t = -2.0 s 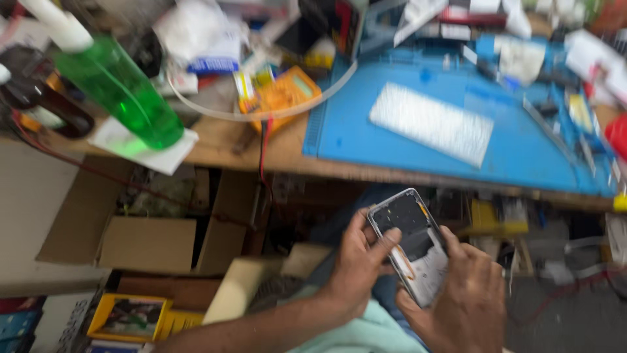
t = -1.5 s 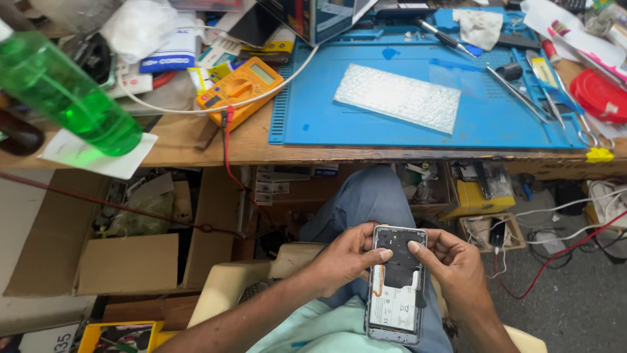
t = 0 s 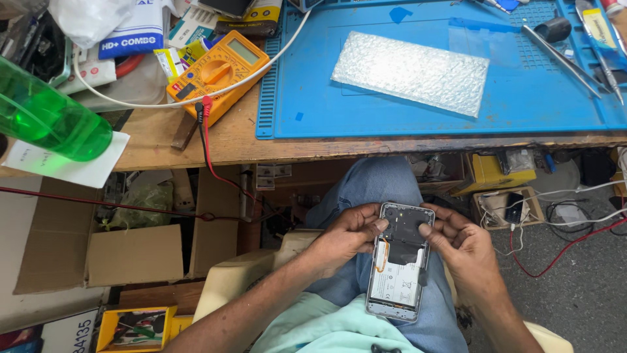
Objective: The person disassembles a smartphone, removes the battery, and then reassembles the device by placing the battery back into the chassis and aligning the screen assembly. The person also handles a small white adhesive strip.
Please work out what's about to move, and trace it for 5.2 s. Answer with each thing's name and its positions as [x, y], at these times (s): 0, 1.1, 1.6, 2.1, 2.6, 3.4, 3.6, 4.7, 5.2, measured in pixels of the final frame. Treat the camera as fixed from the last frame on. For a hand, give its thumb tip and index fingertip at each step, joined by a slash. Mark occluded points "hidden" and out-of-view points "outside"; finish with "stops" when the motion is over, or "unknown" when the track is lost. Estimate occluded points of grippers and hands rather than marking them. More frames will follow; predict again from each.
smartphone with exposed battery: [400, 262] [399, 238] [398, 239] [399, 244] [403, 252] [402, 248] [403, 246] [405, 229] [405, 215]
left hand: [385, 223]/[398, 217] [382, 181]/[395, 194] [380, 185]/[393, 194] [383, 187]/[397, 199] [384, 196]/[400, 204] [382, 212]/[396, 209] [383, 220]/[397, 218] [382, 241]/[397, 244] [385, 246]/[399, 249]
right hand: [421, 233]/[422, 211] [428, 202]/[423, 196] [425, 200]/[418, 196] [432, 203]/[424, 204] [431, 204]/[425, 204] [431, 222]/[429, 217] [433, 220]/[430, 215] [433, 225]/[425, 219] [433, 253]/[428, 244]

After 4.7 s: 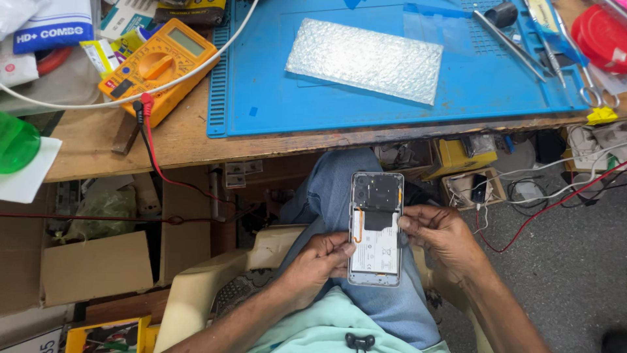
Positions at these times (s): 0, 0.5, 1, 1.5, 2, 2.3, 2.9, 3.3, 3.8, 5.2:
smartphone with exposed battery: [376, 228] [376, 214] [381, 211] [377, 222] [378, 229] [380, 231] [374, 248] [377, 256] [376, 260] [371, 296]
left hand: [354, 243]/[369, 244] [356, 248]/[371, 250] [359, 263]/[372, 269] [354, 269]/[367, 271] [360, 276]/[372, 277] [360, 278]/[373, 276] [376, 238]/[380, 230] [379, 246]/[380, 242] [377, 240]/[381, 241] [362, 245]/[366, 246]
right hand: [404, 222]/[397, 217] [405, 250]/[400, 242] [407, 252]/[401, 242] [397, 276]/[391, 265] [399, 263]/[402, 242] [405, 252]/[405, 238] [388, 260]/[385, 244] [390, 241]/[388, 238] [399, 233]/[390, 243] [370, 280]/[374, 267]

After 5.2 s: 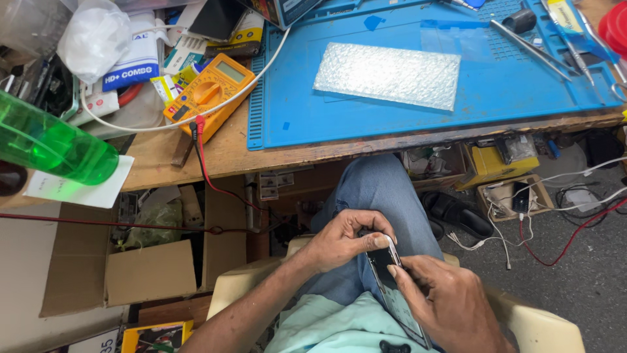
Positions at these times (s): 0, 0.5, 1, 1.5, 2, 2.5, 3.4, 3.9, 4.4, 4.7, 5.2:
smartphone with exposed battery: [397, 289] [390, 282] [398, 241] [412, 246] [417, 241] [414, 232] [411, 206] [417, 191] [391, 62] [387, 25] [367, 38]
left hand: [385, 240]/[390, 241] [365, 223]/[380, 227] [363, 215]/[374, 206] [376, 228]/[381, 212] [407, 240]/[413, 224] [397, 226]/[398, 208] [392, 222]/[386, 196] [396, 217]/[391, 181] [367, 141]/[349, 85] [365, 97]/[352, 45] [340, 51]/[310, 17]
right hand: [396, 274]/[399, 262] [400, 281]/[404, 278] [404, 267]/[419, 229] [429, 257]/[428, 235] [446, 237]/[448, 218] [452, 233]/[456, 205] [437, 221]/[443, 194] [439, 231]/[445, 198] [423, 148]/[431, 99] [431, 103]/[430, 64] [436, 66]/[437, 42]

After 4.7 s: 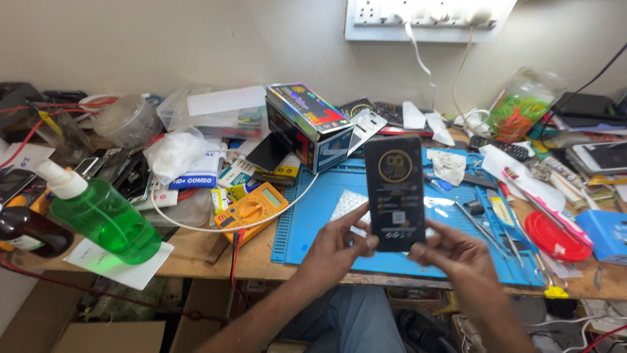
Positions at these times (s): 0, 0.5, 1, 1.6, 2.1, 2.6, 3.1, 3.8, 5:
smartphone with exposed battery: [396, 194] [384, 196] [402, 213] [388, 203] [389, 210] stops
left hand: [378, 241]/[371, 200] [364, 204]/[347, 176] [387, 208]/[392, 204] [350, 215]/[361, 206] [379, 248]/[379, 204] [393, 229]/[390, 191] [390, 231]/[395, 188] [389, 233]/[389, 204] [345, 196]/[350, 181]
right hand: [420, 251]/[421, 221] [426, 228]/[427, 213] [424, 226]/[421, 211] [428, 246]/[416, 228] [392, 254]/[410, 207] [392, 262]/[410, 213] [408, 216]/[408, 195] [398, 230]/[396, 208] [413, 211]/[407, 193]

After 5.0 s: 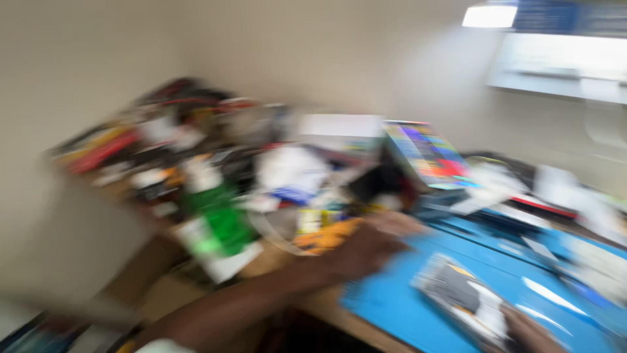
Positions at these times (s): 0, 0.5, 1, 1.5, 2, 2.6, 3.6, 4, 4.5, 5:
small roll of whitish tape: hidden hidden hidden hidden [465, 262] [436, 243] [446, 245] [442, 242] [443, 249] [439, 244]
left hand: [399, 265]/[409, 252] [436, 267]/[458, 248] [464, 270]/[483, 253] [438, 312]/[454, 290] [446, 284]/[450, 244] [427, 246]/[434, 227] [443, 243]/[450, 234] [432, 236]/[440, 230] [442, 249]/[446, 241] [437, 243]/[444, 231]
right hand: [477, 298]/[473, 272] outside unknown

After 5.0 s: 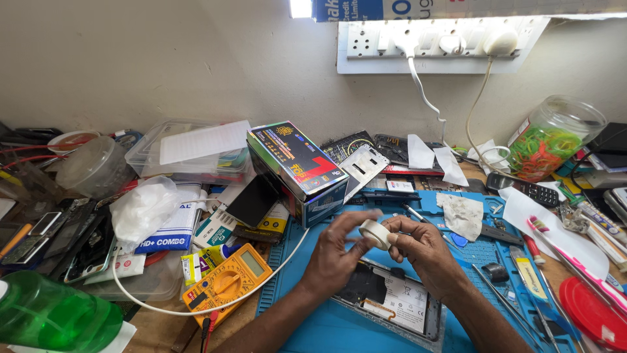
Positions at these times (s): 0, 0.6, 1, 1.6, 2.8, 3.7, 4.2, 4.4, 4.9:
left hand: [372, 236]/[377, 221] [376, 242]/[380, 226] [378, 247]/[383, 232] [370, 236]/[373, 226] [375, 242]/[378, 227] [375, 240]/[372, 232] [377, 247]/[375, 233] stops

